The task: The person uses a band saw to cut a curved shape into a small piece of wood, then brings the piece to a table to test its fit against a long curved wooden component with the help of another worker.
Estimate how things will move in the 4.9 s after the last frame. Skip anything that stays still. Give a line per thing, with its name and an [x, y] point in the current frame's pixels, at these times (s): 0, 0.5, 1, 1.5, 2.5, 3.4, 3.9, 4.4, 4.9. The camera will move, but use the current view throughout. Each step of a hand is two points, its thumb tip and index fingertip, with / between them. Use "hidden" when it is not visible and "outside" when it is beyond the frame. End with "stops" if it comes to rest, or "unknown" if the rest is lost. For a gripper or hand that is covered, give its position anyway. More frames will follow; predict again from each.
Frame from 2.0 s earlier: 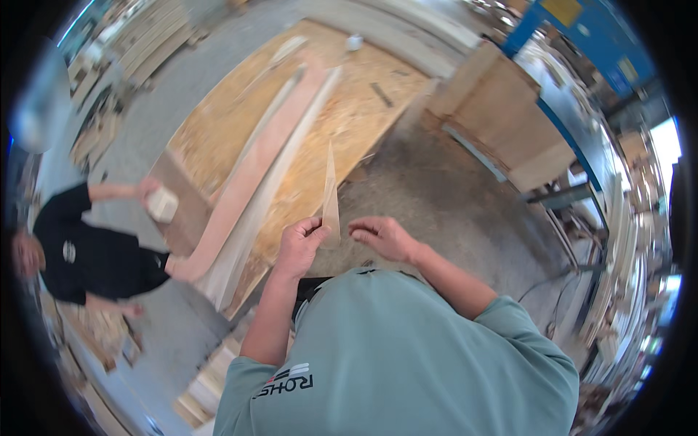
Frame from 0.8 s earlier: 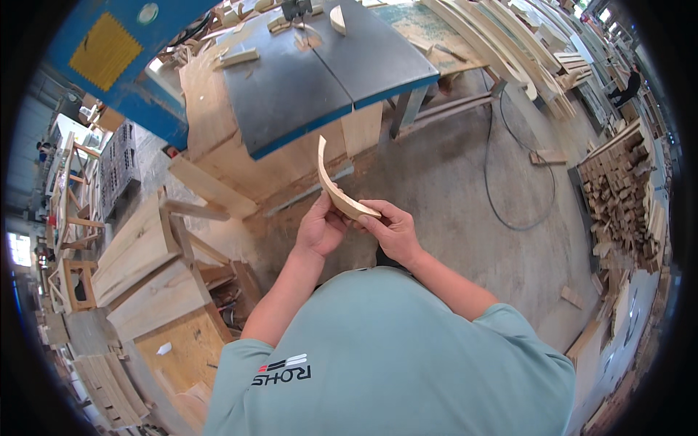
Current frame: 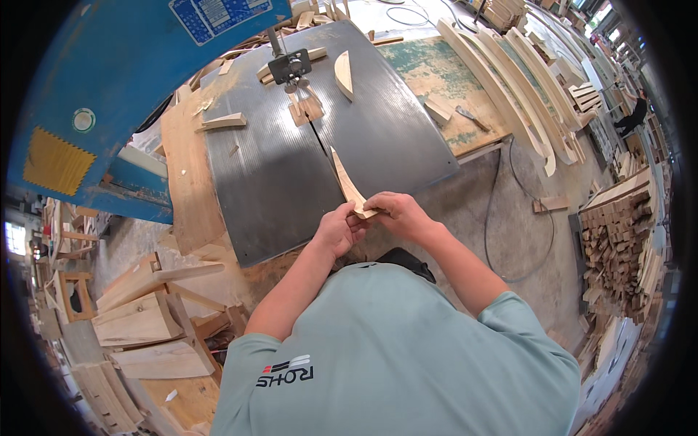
small curved wood piece: [348, 186] [335, 165] [329, 149] [327, 145] [323, 140] [318, 133] [318, 132] [315, 127] [314, 123]
left hand: [350, 201]/[363, 208] [341, 179]/[349, 188] [338, 162]/[345, 170] [337, 162]/[343, 167] [335, 155]/[339, 161] [327, 147]/[331, 153] [327, 145]/[330, 152] [322, 141]/[328, 149] [335, 141]/[340, 147]
right hand: [372, 217]/[369, 207] [355, 193]/[350, 182] [351, 170]/[346, 163] [350, 168]/[344, 161] [345, 160]/[339, 153] [337, 152]/[333, 147] [343, 149]/[339, 140] [340, 146]/[336, 140] [342, 141]/[337, 138]

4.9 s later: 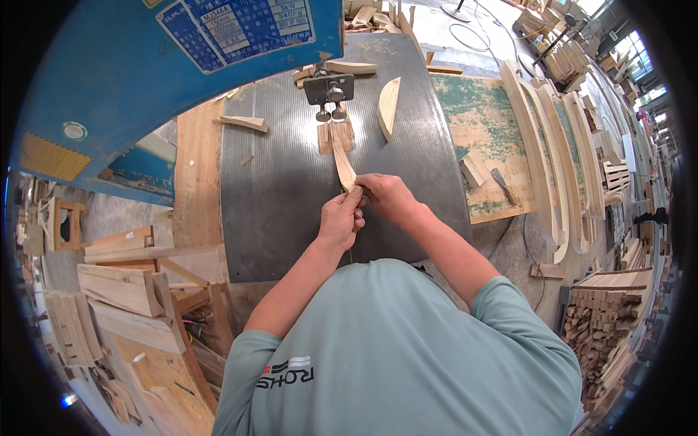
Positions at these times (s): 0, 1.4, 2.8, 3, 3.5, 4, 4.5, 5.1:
small curved wood piece: [341, 160] [340, 145] [340, 138] [340, 137] [339, 134] [382, 193] [306, 300] [289, 425]
left hand: [357, 188]/[361, 195] [352, 168]/[356, 175] [348, 159]/[353, 169] [348, 158]/[353, 169] [345, 152]/[352, 166] [365, 230]/[372, 239] [320, 311]/[320, 305] [302, 429]/[296, 430]
right hand: [365, 189]/[361, 184] [360, 171]/[355, 164] [354, 158]/[352, 151] [354, 157]/[351, 150] [351, 153]/[348, 145] [398, 231]/[396, 221] [369, 315]/[357, 303] [293, 427]/[280, 434]

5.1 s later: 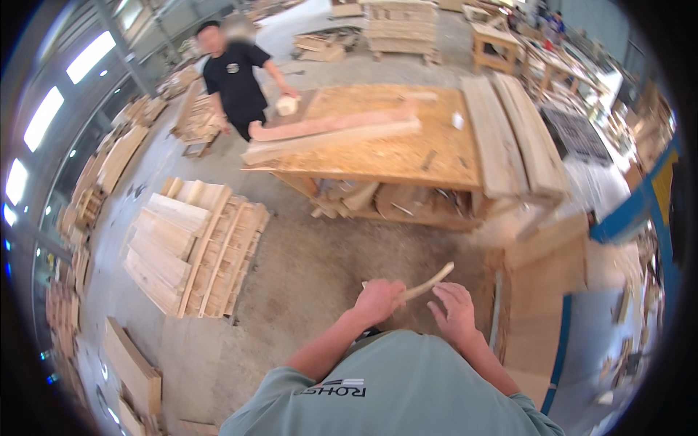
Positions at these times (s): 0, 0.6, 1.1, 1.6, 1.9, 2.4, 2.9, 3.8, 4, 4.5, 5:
small curved wood piece: [414, 291] [286, 206] [248, 162] [263, 155] [270, 160] [265, 152] [261, 153] hidden hidden [264, 155] [268, 151]
long curved pinkish wooden template: [338, 122] [338, 122] [338, 122] [321, 134] [316, 136] [318, 132] [319, 135] [311, 140] [310, 140] [322, 137] [325, 139]
left hand: [402, 303]/[399, 293] [280, 207]/[267, 195] [244, 159]/[247, 160] [257, 146]/[261, 147] [265, 151]/[269, 154] [260, 144]/[265, 145] [262, 143]/[267, 145] [261, 148]/[265, 154] [261, 150]/[262, 156] [259, 148]/[266, 142] [264, 147]/[270, 144]
right hand: [433, 304]/[436, 288] [309, 215]/[312, 214] [267, 159]/[267, 154] [284, 141]/[281, 129] [280, 147]/[284, 136] [280, 145]/[282, 136] [280, 150]/[281, 140] [280, 156]/[276, 143] [279, 157]/[276, 143] [281, 153]/[283, 143] [281, 150]/[285, 141]

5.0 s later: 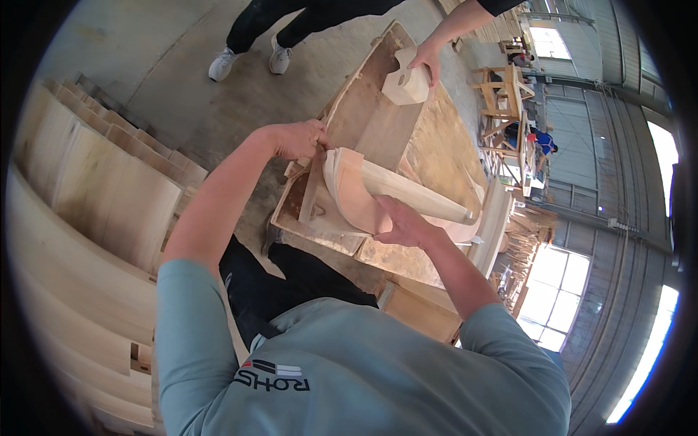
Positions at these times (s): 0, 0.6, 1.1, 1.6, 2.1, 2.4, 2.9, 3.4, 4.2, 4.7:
small curved wood piece: [329, 183] [342, 187] [342, 186] [345, 191] [341, 190] stops
long curved pinkish wooden template: [414, 223] [405, 215] [401, 211] [407, 215] [405, 215] [404, 215] [408, 212] [402, 215] stops
left hand: [321, 160]/[329, 154] [325, 147]/[333, 145] [325, 154]/[340, 153] [335, 151]/[340, 154] [335, 146]/[340, 150] [331, 146]/[342, 150] [328, 144]/[340, 147] [327, 146]/[338, 150] stops
right hand: [377, 239]/[376, 196] [384, 232]/[385, 189] [382, 233]/[382, 188] [385, 234]/[385, 188] stops

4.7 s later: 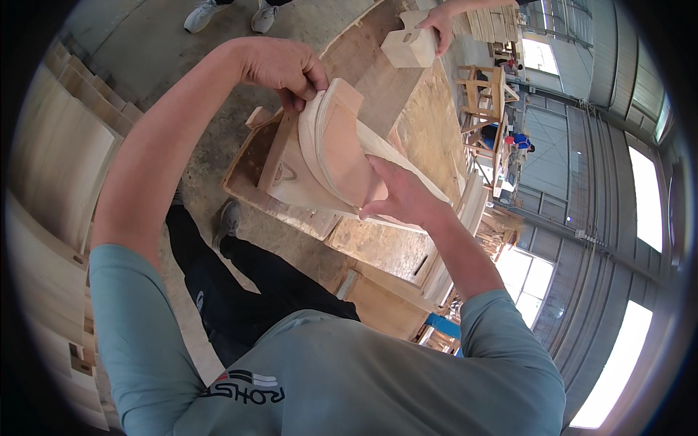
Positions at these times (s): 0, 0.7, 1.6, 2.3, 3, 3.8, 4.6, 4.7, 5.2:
small curved wood piece: [310, 155] [311, 158] [301, 155] [296, 148] [296, 151] [302, 146] [295, 146] stops
long curved pinkish wooden template: [387, 194] [385, 197] [384, 196] [386, 198] [382, 203] [384, 207] [373, 203] [363, 201] [378, 208]
left hand: [310, 99]/[319, 105] [306, 84]/[322, 81] [304, 109]/[322, 91] [303, 101]/[305, 104] [302, 106]/[310, 111] [301, 110]/[302, 114] [266, 98]/[270, 104] [259, 100]/[264, 107] [297, 112]/[304, 119]
right hand: [364, 214]/[366, 153] [364, 220]/[364, 163] [360, 213]/[362, 160] [360, 212]/[359, 159] [363, 219]/[359, 165] [375, 231]/[383, 172] [398, 224]/[402, 193] [394, 225]/[396, 201] [403, 231]/[408, 196]

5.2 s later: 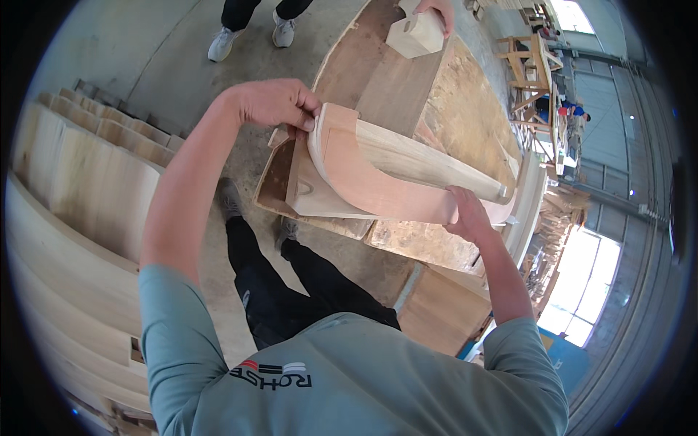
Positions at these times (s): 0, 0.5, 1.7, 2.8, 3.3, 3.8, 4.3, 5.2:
small curved wood piece: [316, 158] [320, 170] stops
left hand: [309, 128]/[318, 133] [312, 126]/[319, 131] [317, 123]/[318, 125] [313, 124]/[319, 128] [313, 129]/[321, 131] [310, 129]/[326, 126] [307, 118]/[322, 113] [307, 125]/[323, 121]
right hand: [447, 225]/[448, 189] [449, 226]/[450, 187] [440, 227]/[447, 178] [392, 228]/[391, 165] [391, 229]/[392, 168] [392, 226]/[391, 167] [394, 229]/[392, 173] [390, 230]/[388, 175]

